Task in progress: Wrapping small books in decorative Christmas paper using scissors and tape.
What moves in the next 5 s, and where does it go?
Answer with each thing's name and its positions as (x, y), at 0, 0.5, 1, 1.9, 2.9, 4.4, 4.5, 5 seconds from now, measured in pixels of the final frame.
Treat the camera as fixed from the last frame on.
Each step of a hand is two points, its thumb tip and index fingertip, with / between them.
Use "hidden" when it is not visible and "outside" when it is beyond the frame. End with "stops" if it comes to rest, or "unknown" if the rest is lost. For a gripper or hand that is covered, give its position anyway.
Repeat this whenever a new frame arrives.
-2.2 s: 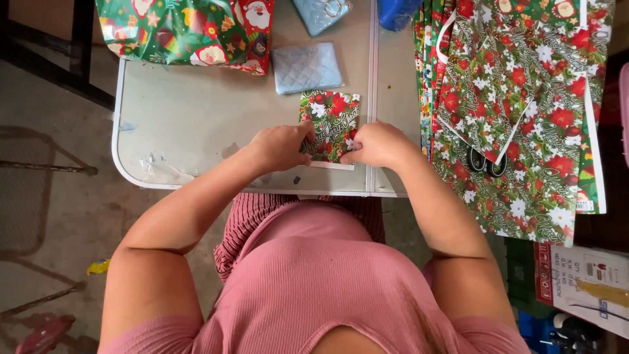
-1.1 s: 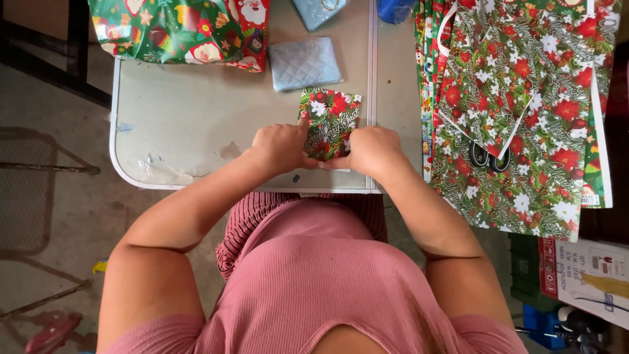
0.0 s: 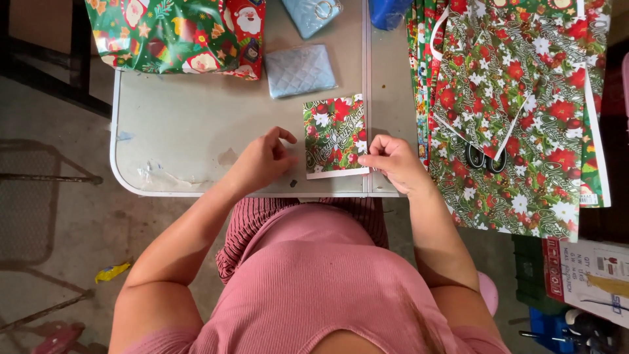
small folded poinsettia-print wrapping paper: (335, 137) (341, 143) (347, 162) (350, 150) (349, 162) stops
black-and-white handled scissors: (486, 153) (486, 153) (490, 150) (498, 145) (454, 180) (446, 173) stops
left hand: (291, 163)/(292, 144) (372, 175)/(375, 125) (381, 153)/(395, 151) (387, 130)/(395, 128) (384, 148)/(402, 140) (379, 153)/(394, 145) (377, 153)/(394, 146) (376, 153)/(399, 134)
right hand: (358, 160)/(371, 160) (372, 151)/(375, 158) (488, 143)/(487, 142) (490, 156)/(517, 133) (469, 209)/(461, 179) (461, 198)/(454, 174) stops

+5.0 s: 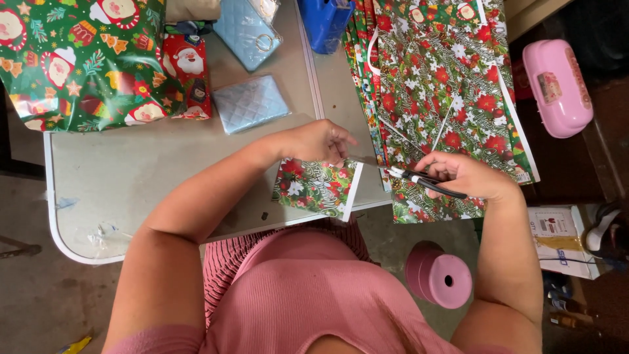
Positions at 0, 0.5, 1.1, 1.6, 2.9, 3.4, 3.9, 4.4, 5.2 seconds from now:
small folded poinsettia-print wrapping paper: (316, 185) (322, 177) (325, 151) (369, 140) (303, 173) (301, 177) (322, 185) (322, 180) (323, 177)
black-and-white handled scissors: (408, 175) (412, 161) (415, 160) (390, 174) (384, 159) (358, 157) (364, 194) (360, 190) (357, 188)
left hand: (338, 170)/(356, 148) (350, 160)/(357, 152) (345, 116)/(341, 113) (345, 98)/(355, 95) (293, 146)/(292, 135) (332, 150)/(327, 145) (343, 139)/(342, 142) stops
right hand: (424, 197)/(415, 174) (421, 181)/(417, 161) (421, 185)/(419, 161) (377, 206)/(386, 177) (372, 200)/(362, 159) (358, 193)/(342, 157) (360, 215)/(362, 186) (355, 213)/(356, 176) (354, 207)/(355, 176)

